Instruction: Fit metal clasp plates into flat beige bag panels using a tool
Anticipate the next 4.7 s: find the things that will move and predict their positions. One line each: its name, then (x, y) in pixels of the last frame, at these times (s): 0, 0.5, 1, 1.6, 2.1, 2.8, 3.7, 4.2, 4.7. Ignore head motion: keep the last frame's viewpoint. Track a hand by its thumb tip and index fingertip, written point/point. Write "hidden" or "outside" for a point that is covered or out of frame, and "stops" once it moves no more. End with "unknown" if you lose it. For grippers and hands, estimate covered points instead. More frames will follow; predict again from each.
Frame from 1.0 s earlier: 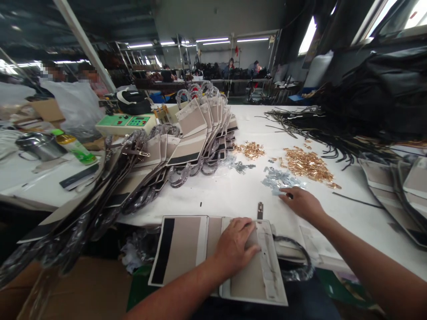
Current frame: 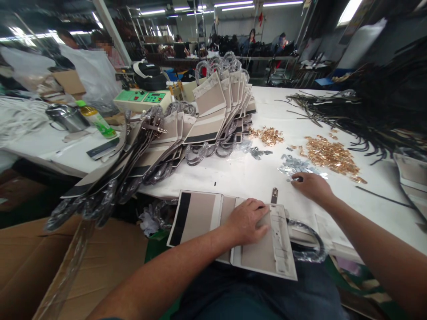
beige and burgundy bag panel with handles: (230, 231) (230, 230) (230, 230) (228, 228) (227, 222) (227, 229) (232, 230) stops
flat metal hand tool: (299, 180) (290, 202) (283, 203) (281, 183) (271, 153) (284, 155) (291, 228) (288, 232) (313, 222)
small silver slotted plate: (292, 180) (274, 205) (271, 208) hidden hidden hidden (277, 211) stops
silver clasp backing plate with holes: hidden hidden hidden hidden (264, 153) (274, 157) (277, 235) stops
left hand: (269, 228)/(272, 210) (268, 226)/(270, 209) (269, 216)/(271, 204) (268, 214)/(270, 212) (271, 218)/(267, 214) (268, 214)/(269, 212) (273, 214)/(272, 212) stops
right hand: (294, 181)/(292, 179) (279, 204)/(277, 207) (275, 209)/(275, 213) (272, 188)/(271, 191) (269, 154)/(267, 151) (277, 158)/(274, 155) (278, 231)/(278, 235) (278, 232)/(278, 233) (317, 189)/(317, 206)

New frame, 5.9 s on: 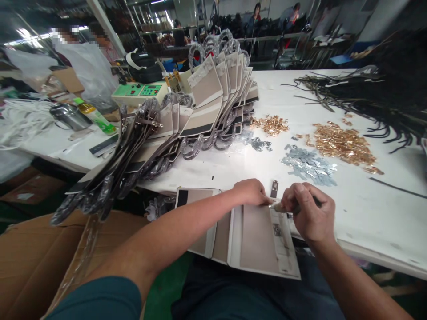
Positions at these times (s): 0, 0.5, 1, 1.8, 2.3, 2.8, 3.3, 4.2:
beige and burgundy bag panel with handles: (231, 231) (232, 231) (232, 231) (234, 233) (234, 235) (233, 233) (233, 232) (232, 220)
flat metal hand tool: (297, 205) (282, 197) (270, 192) (276, 199) (290, 205) (289, 204) (292, 204) (305, 217)
left hand: (275, 205)/(263, 204) (274, 203)/(263, 204) (274, 202)/(262, 203) (267, 202)/(264, 203) (267, 202)/(264, 203) (267, 202)/(264, 195) (264, 275)/(280, 243) (259, 260)/(281, 233)
right hand: (295, 184)/(293, 205) (282, 172)/(286, 195) (256, 178)/(266, 200) (277, 178)/(285, 200) (292, 178)/(297, 201) (281, 185)/(287, 206) (279, 185)/(286, 206) (316, 193)/(320, 212)

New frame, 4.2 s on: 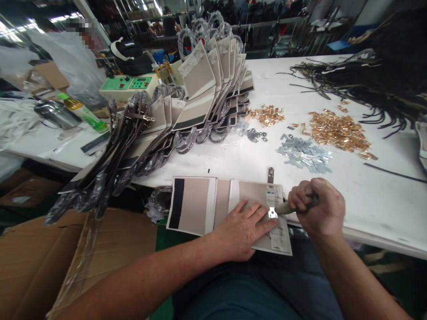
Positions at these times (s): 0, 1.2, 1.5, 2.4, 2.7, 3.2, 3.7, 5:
beige and burgundy bag panel with handles: (228, 211) (226, 212) (226, 213) (227, 211) (224, 214) (244, 235) (261, 250) hidden
flat metal hand tool: (299, 204) (269, 200) (260, 198) (327, 256) (308, 268) (350, 315) hidden hidden
left hand: (256, 247)/(277, 221) (255, 248)/(273, 223) (257, 249)/(272, 224) (255, 249)/(271, 224) (263, 245)/(276, 225) (220, 220)/(232, 182) (196, 204)/(225, 166) (205, 236)/(235, 181)
right hand: (310, 179)/(313, 197) (252, 175)/(266, 196) (240, 188)/(255, 206) (335, 232)/(344, 263) (306, 251)/(296, 254) (297, 277)/(299, 241) (418, 235)/(423, 163) unknown

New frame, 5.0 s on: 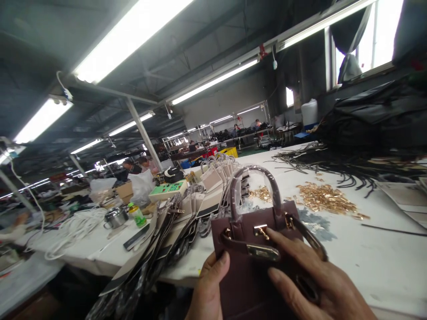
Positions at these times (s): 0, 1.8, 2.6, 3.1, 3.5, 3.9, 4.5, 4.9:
beige and burgundy bag panel with handles: (257, 267) outside outside outside outside outside outside outside
flat metal hand tool: (304, 284) hidden (318, 262) (316, 257) (319, 254) (311, 266) (304, 279) (277, 270)
small silver slotted plate: hidden (271, 316) outside outside outside outside outside outside
silver clasp backing plate with holes: hidden (279, 294) (291, 309) (291, 302) (288, 299) (288, 295) (291, 299) (290, 302)
left hand: (226, 253)/(233, 236) (261, 277)/(249, 245) outside/(291, 299) outside/(286, 290) (275, 310)/(289, 281) (283, 314)/(289, 280) (282, 311)/(291, 283) (285, 317)/(291, 282)

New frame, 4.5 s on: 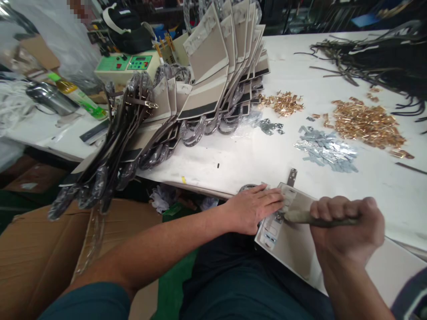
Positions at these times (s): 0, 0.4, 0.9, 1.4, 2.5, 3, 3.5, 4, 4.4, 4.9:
beige and burgundy bag panel with handles: (337, 258) (339, 261) (335, 258) (342, 264) (353, 258) (346, 251) (344, 250) (342, 245) (347, 245) (346, 256)
flat metal hand tool: (320, 219) (301, 215) (283, 212) (306, 221) (304, 196) (298, 205) (292, 205) (331, 164) (325, 159) (307, 184)
small silver slotted plate: (270, 238) (269, 240) (269, 237) (268, 240) (277, 232) (273, 233) (271, 233) stops
silver clasp backing plate with holes: (279, 218) (277, 220) (276, 220) (275, 221) (284, 208) (280, 210) (279, 210) (277, 211) (279, 212) (278, 214)
small silver slotted plate: hidden hidden hidden hidden hidden hidden hidden hidden (313, 160) (286, 185)
left hand: (265, 223)/(284, 206) (266, 227)/(286, 206) (268, 224)/(284, 209) (265, 224)/(283, 208) (270, 223)/(289, 196) (267, 225)/(285, 196) (264, 223)/(288, 198) (263, 224)/(284, 199) stops
right hand: (355, 198)/(350, 220) (299, 197)/(298, 221) (265, 202)/(276, 223) (304, 206)/(302, 229) (298, 193)/(294, 195) (297, 200)/(289, 197) (294, 202)/(285, 199) (323, 162)/(319, 162) (318, 161)/(315, 163) (294, 187)/(293, 192)

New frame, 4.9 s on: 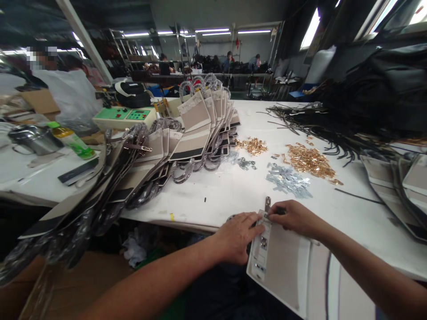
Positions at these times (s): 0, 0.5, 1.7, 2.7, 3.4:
flat metal hand tool: (280, 212) (276, 213) (274, 214) (277, 225) (278, 223)
left hand: (254, 256)/(266, 228) (254, 256)/(265, 228) (253, 255)/(266, 228) (255, 254)/(268, 220) (266, 225)/(263, 220)

